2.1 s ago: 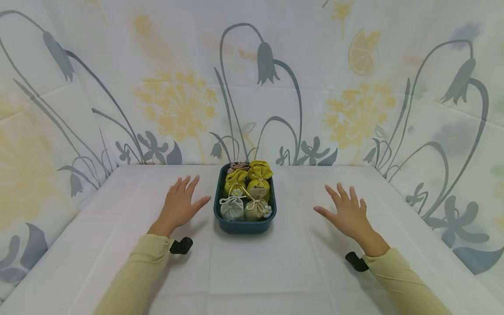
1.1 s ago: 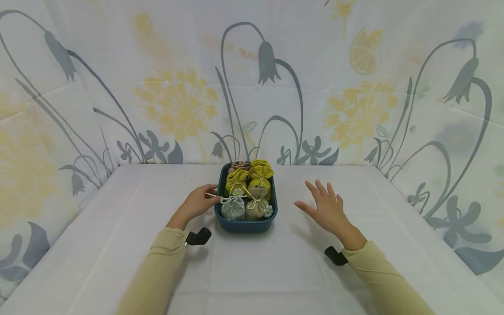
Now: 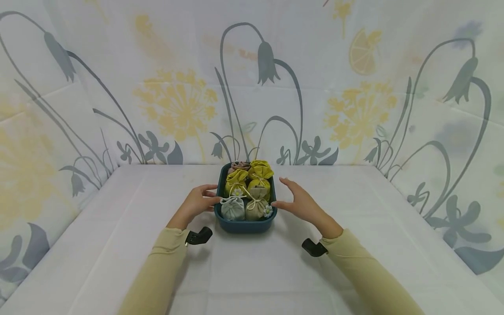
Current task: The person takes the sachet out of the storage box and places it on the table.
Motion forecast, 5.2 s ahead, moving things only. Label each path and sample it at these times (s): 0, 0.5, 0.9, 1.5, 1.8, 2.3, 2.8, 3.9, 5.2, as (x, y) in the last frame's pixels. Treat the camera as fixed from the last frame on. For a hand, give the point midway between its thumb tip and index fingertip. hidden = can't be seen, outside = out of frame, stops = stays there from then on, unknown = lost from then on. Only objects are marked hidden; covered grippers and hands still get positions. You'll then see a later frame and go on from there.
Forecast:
olive-beige drawstring sachet: (257, 207) (257, 207) (257, 207) (257, 207) (257, 206) (257, 198) (261, 186) (293, 173) (293, 181)
right hand: (277, 190) (267, 190) (261, 190) (260, 191) (261, 189) (261, 176) (270, 165) (300, 154) (303, 166)

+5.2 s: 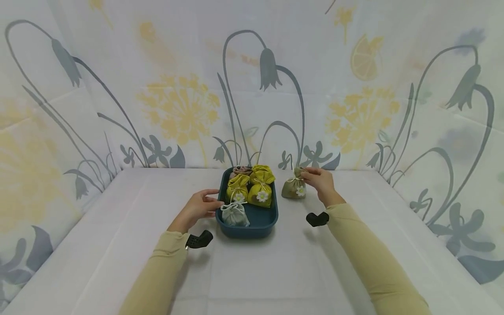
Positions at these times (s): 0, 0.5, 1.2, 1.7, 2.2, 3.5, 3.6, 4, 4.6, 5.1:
yellow sachet with white flower: (260, 193) (260, 193) (260, 193) (260, 193) (260, 193) (261, 192) (261, 191) (266, 185) (292, 191) (309, 192)
right hand: (305, 170) (312, 172) (281, 176) (274, 176) (270, 179) (270, 176) (272, 174) (282, 171) (302, 176) (319, 176)

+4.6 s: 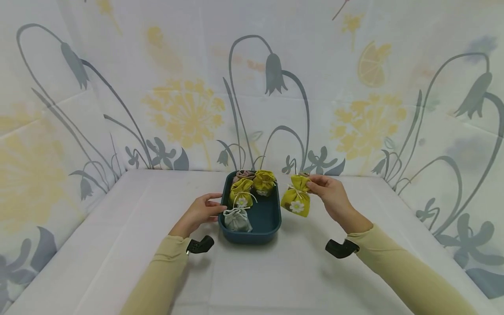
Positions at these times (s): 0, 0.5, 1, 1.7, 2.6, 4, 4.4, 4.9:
yellow sachet with white flower: (296, 198) (313, 199) (321, 200) stops
right hand: (306, 182) (324, 182) (331, 183) (333, 179) (328, 175) (296, 174) (286, 173) (277, 171)

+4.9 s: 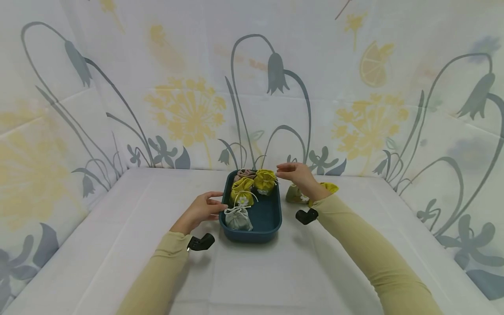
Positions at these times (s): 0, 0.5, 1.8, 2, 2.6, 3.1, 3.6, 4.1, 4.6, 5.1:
yellow sachet with white flower: (265, 182) (264, 182) (266, 188) (268, 187) (284, 192) (297, 197) (304, 204) stops
right hand: (278, 171) (272, 175) (275, 174) (280, 171) (293, 173) (309, 180) (314, 189) (316, 186) (318, 185) (307, 189)

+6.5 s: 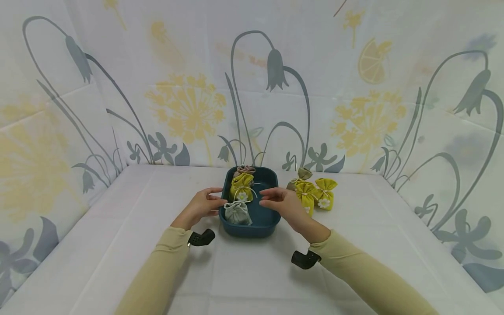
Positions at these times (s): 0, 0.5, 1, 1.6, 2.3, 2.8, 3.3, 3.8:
pale grey-blue drawstring sachet: (238, 214) (238, 214) (235, 216) (237, 213) (241, 211) (251, 210) (268, 214) (290, 216)
right hand: (262, 197) (248, 202) (240, 207) (242, 202) (248, 197) (261, 193) (279, 194) (302, 197)

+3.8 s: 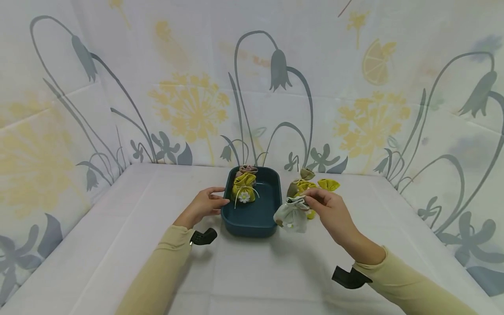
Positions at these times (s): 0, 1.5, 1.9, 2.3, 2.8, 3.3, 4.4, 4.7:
pale grey-blue drawstring sachet: (292, 216) (330, 212) (329, 208) (329, 211) (328, 220) stops
right hand: (304, 197) (339, 194) (339, 190) (343, 189) (348, 190) (340, 192) (316, 191) (308, 190)

